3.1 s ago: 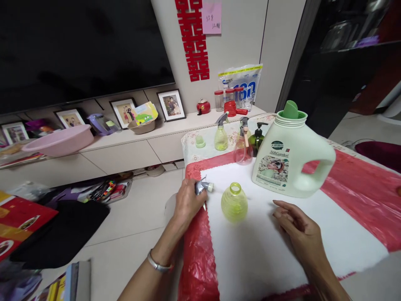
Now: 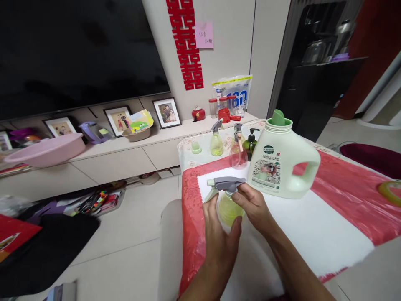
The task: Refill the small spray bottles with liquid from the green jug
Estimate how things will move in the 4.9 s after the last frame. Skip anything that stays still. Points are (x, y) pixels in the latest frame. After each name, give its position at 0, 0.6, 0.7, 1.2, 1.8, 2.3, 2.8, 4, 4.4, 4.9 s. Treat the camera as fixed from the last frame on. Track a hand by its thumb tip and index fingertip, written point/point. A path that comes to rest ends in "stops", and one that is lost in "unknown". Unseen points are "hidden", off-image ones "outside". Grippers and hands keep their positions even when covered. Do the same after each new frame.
grey spray head with pale green trigger: (226, 184) (227, 184) (226, 183) (228, 183) (231, 184) (232, 184) (233, 186) (238, 194) (233, 199) (228, 197)
left hand: (233, 215)/(220, 197) (235, 207)/(224, 190) (236, 208)/(225, 190) (236, 208)/(223, 188) (236, 208)/(223, 188) (235, 208)/(225, 189) (232, 210)/(226, 193) (236, 210)/(224, 189) stops
right hand: (231, 192)/(223, 185) (229, 194)/(227, 189) (230, 194)/(227, 191) (229, 197)/(228, 186) (228, 198)/(228, 188) (229, 196)/(228, 188) (227, 199)/(229, 191) (231, 197)/(225, 190) (227, 202)/(225, 187) (227, 201)/(227, 187)

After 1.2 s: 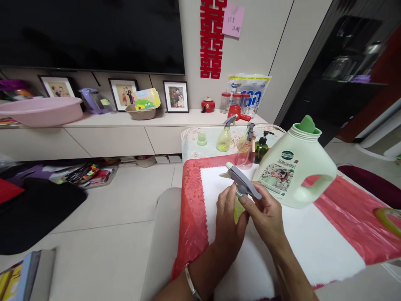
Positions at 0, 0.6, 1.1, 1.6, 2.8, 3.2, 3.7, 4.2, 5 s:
grey spray head with pale green trigger: (241, 181) (244, 183) (245, 183) (246, 185) (250, 193) (244, 197) (240, 194) (238, 188) (239, 186)

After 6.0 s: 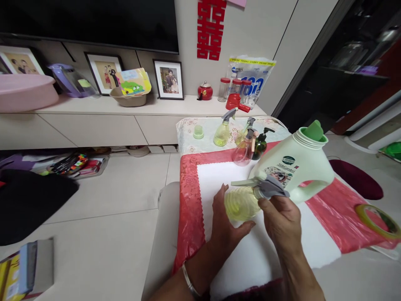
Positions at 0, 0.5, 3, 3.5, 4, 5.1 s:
yellow-green ribbed spray bottle: (241, 204) (251, 203) (305, 148) hidden hidden hidden
grey spray head with pale green trigger: (266, 187) (289, 182) (320, 128) (320, 128) (320, 128) hidden
pink translucent spray bottle: (243, 152) (243, 152) (243, 152) (243, 153) (240, 157) (234, 207)
grey spray head with pink trigger: (250, 134) (250, 134) (250, 134) (252, 128) hidden (246, 178)
right hand: (257, 197)/(258, 184) (279, 193)/(275, 183) (324, 121)/(328, 118) (271, 124)/(265, 130) (240, 140)/(248, 136) (234, 192)/(240, 187)

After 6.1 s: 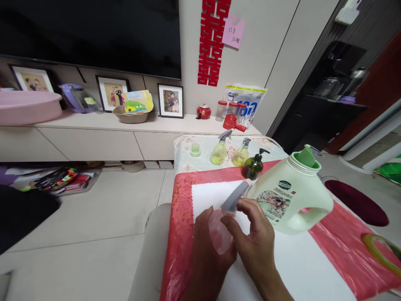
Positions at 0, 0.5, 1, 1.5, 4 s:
pink translucent spray bottle: (221, 231) (224, 231) (219, 225) (223, 230) (232, 208)
grey spray head with pink trigger: (234, 198) (238, 199) (278, 163) (209, 180) (206, 185)
large pale green jug: (292, 195) (292, 195) (292, 195) (292, 195) (317, 215)
right hand: (226, 215)/(232, 206) (226, 216)/(226, 205) (261, 185)/(269, 168) (212, 181)/(212, 177) (335, 212)/(313, 187)

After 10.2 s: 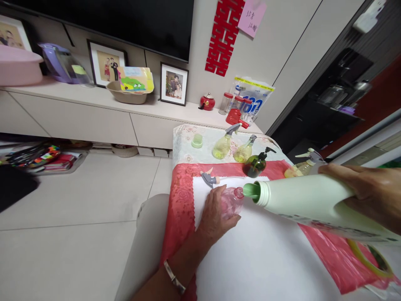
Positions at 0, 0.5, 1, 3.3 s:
grey spray head with pink trigger: (209, 179) (209, 179) (209, 179) (201, 149)
large pale green jug: hidden (315, 206) (294, 182) (275, 189)
left hand: (235, 215)/(226, 187) (233, 216)/(224, 186) (231, 216)/(223, 186) (208, 157)/(205, 153)

